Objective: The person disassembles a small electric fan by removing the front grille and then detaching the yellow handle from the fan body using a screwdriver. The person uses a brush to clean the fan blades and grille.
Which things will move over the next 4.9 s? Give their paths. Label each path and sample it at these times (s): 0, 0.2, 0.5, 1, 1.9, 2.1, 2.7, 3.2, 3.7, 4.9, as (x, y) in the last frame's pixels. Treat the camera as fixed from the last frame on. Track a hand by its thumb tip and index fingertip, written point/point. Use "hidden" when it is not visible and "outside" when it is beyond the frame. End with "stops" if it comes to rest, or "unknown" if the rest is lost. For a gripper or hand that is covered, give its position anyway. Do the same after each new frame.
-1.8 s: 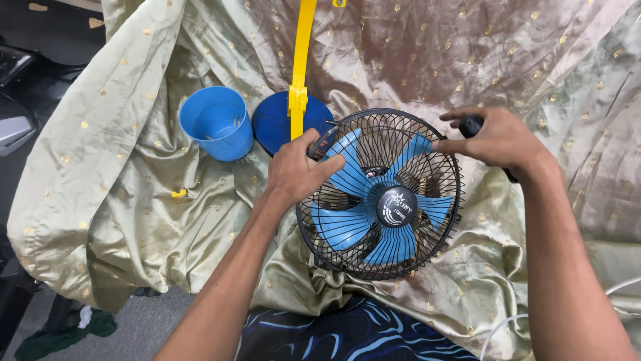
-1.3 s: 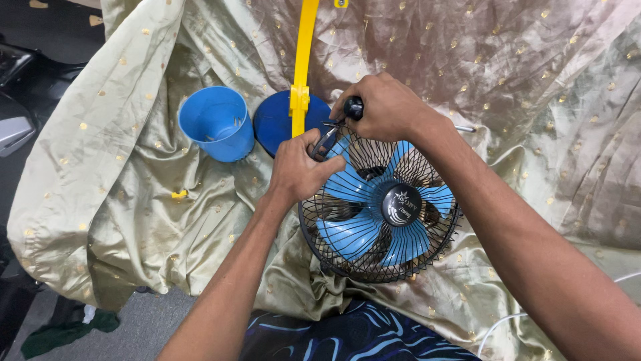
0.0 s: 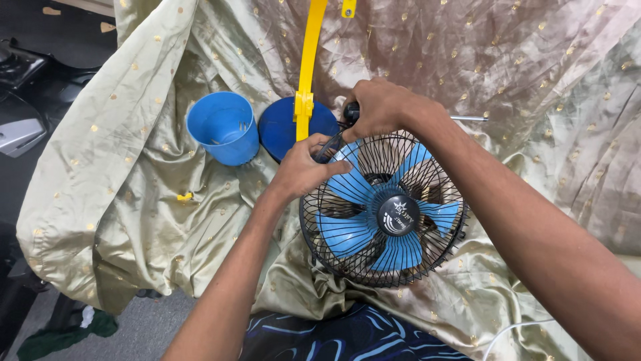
black wire-caged fan head with blue blades: (384, 208) (380, 208) (382, 206) (384, 207) (385, 206) (384, 206) (389, 208) (389, 213) (375, 207) (365, 214)
black-handled screwdriver: (411, 115) (409, 116) (413, 115) (413, 116) (418, 114) (420, 116) (407, 106) (429, 122) (445, 137) (423, 163)
left hand: (349, 168)/(332, 144) (343, 170)/(337, 141) (313, 131)/(316, 132) (313, 117)/(312, 120) (347, 159)/(326, 156) (350, 157)/(327, 155) (362, 165)/(329, 150) (382, 152)/(351, 132) (378, 171)/(357, 139) (359, 164)/(338, 132)
right hand: (348, 142)/(355, 121) (344, 143)/(357, 124) (346, 137)/(350, 123) (348, 140)/(350, 124) (354, 132)/(364, 116) (358, 134)/(364, 115) (377, 137)/(390, 118) (387, 139)/(391, 124) (389, 136)/(395, 125) (362, 178)/(370, 124)

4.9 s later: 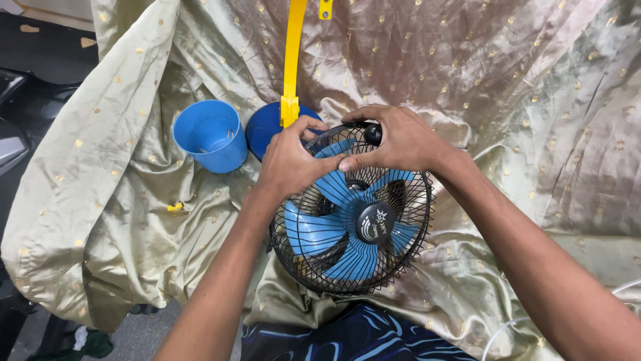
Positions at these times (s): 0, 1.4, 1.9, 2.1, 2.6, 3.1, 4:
black wire-caged fan head with blue blades: (353, 209) (360, 206) (362, 207) (366, 205) (367, 205) (371, 198) (360, 193)
black-handled screwdriver: (406, 155) (440, 165) (450, 174) (455, 175) (455, 180) (462, 190) (375, 138)
small scrap of pale tape with thread: hidden hidden hidden hidden hidden (248, 140) (178, 92)
left hand: (343, 160)/(321, 129) (294, 168)/(286, 168) (290, 149)/(287, 153) (275, 139)/(291, 145) (305, 155)/(305, 143) (237, 134)/(229, 135) (167, 92)/(155, 99)
right hand: (347, 173)/(352, 120) (386, 150)/(405, 134) (396, 156)/(417, 138) (402, 156)/(423, 138) (405, 155)/(419, 144) (416, 150)/(427, 142) (318, 122)/(320, 78)

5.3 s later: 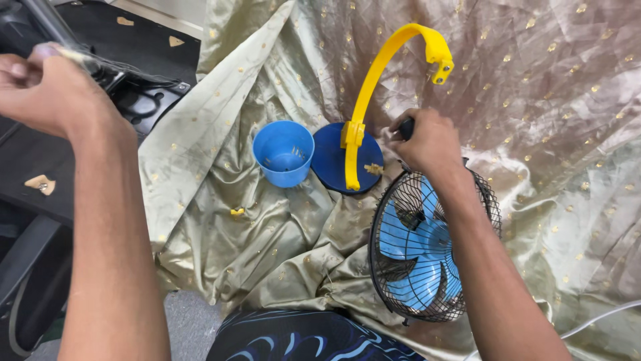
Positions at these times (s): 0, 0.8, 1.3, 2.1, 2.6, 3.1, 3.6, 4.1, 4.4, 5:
black wire-caged fan head with blue blades: (433, 244) (433, 244) (433, 244) (427, 235) (428, 233) (416, 228) (369, 212) (338, 214) (332, 213) (335, 229)
black-handled screwdriver: (416, 145) (344, 152) (317, 122) (503, 192) (438, 155) (463, 151) (458, 136) (441, 176) (442, 179) (431, 196)
small scrap of pale tape with thread: (73, 57) (262, 100) (187, 100) (181, 101) stops
left hand: (50, 57)/(38, 75) (275, 99)/(255, 102) (166, 105)/(169, 90) (335, 159)/(329, 159) (396, 178)/(382, 174) (404, 162)/(392, 176) (396, 149)/(385, 140) (376, 182)/(361, 157) (380, 160)/(370, 149) (396, 175)/(367, 161)
right hand: (385, 141)/(397, 131) (298, 109)/(306, 96) (259, 48)/(264, 21) (445, 173)/(437, 162) (402, 169)/(398, 152) (418, 156)/(423, 144) (418, 144)/(427, 136) (394, 172)/(398, 156) (403, 168)/(406, 149) (399, 170)/(402, 163)

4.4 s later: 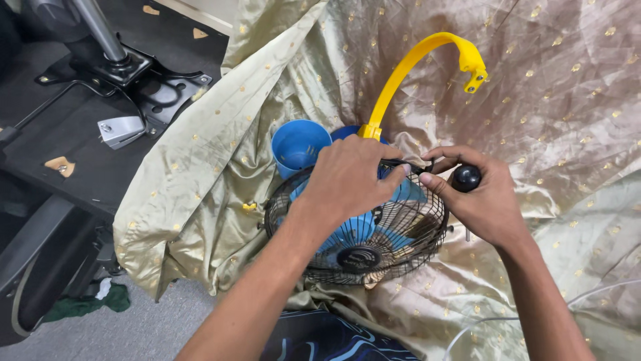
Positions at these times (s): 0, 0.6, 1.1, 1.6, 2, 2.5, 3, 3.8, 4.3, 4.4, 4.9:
black wire-caged fan head with blue blades: (357, 221) (353, 235) (356, 239) (359, 242) (360, 240) (357, 243) (370, 231) (385, 233) (406, 220) (407, 211) (414, 224)
black-handled screwdriver: (466, 196) (449, 210) (451, 211) (450, 195) (445, 212) (456, 213) (459, 221) (456, 287) (470, 290) (469, 288) (459, 311)
left hand: (408, 172)/(397, 159) (419, 187)/(390, 170) (407, 161)/(387, 175) (405, 164)/(386, 184) (401, 156)/(384, 176) (403, 168)/(386, 187) (290, 186)/(285, 174) (309, 202)/(322, 223) (349, 169)/(365, 178) (344, 150)/(370, 163) (368, 150)/(377, 160)
right hand: (426, 180)/(432, 162) (419, 181)/(422, 174) (418, 184)/(421, 186) (416, 190)/(422, 192) (412, 168)/(412, 180) (405, 179)/(413, 190) (434, 169)/(424, 178) (470, 227)/(446, 240) (496, 228)/(461, 239) (496, 226)/(460, 243) (474, 253)/(464, 268)

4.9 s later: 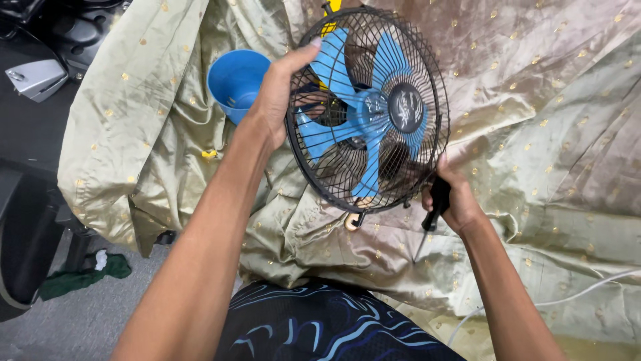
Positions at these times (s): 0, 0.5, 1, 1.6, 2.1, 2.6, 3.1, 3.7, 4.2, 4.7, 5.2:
black wire-caged fan head with blue blades: (368, 110) (362, 129) (349, 139) (340, 169) (341, 162) (342, 72) (356, 11) (365, 25) (378, 38) (363, 58) (335, 110)
black-handled screwdriver: (433, 215) (427, 235) (443, 228) (452, 93) (450, 60) (492, 94) (394, 198) (392, 185) (386, 178) (394, 178) (489, 73)
left hand: (312, 44)/(328, 60) (344, 91)/(341, 61) (322, 105)/(327, 75) (328, 141)/(300, 106) (347, 166)/(313, 85) (342, 91)/outside outside (370, 8)/outside (389, 41)/outside (375, 58)/outside (352, 111)/(314, 18)
right hand: (444, 154)/(435, 173) (402, 198)/(409, 198) (395, 206)/(403, 191) (438, 1)/outside outside (486, 5)/(482, 6) (372, 152)/(369, 142) (377, 141)/(392, 120) (372, 142)/(376, 131) (394, 134)/(392, 129) outside

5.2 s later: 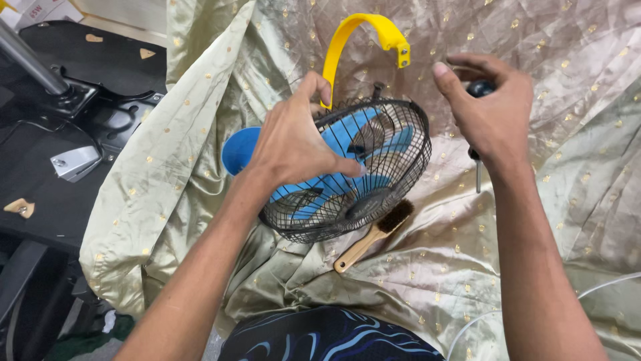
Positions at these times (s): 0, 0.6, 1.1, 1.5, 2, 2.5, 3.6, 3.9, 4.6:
black wire-caged fan head with blue blades: (345, 170) (325, 183) (336, 188) (340, 160) (345, 154) stops
black-handled screwdriver: (477, 135) (434, 107) (425, 119) (458, 103) (449, 112) (437, 119) (435, 120) (445, 114) (443, 115)
curved yellow fan handle with round blue base: (332, 60) (318, 67) (320, 69) (324, 58) (326, 43) (317, 47) (328, 40) (323, 46) (324, 46)
left hand: (359, 171)/(325, 100) (341, 171)/(297, 122) (352, 182)/(312, 123) (362, 159)/(323, 88) (366, 144)/(337, 75) (370, 143)/(337, 77) (368, 142)/(336, 68) (373, 146)/(340, 72) (371, 140)/(341, 68)
right hand: (444, 74)/(451, 64) (398, 41)/(402, 43) (404, 53)/(401, 35) (399, 76)/(398, 49) (396, 76)/(404, 46) (390, 85)/(395, 61) (397, 84)/(402, 47) (408, 77)/(410, 46) (402, 73)/(406, 57)

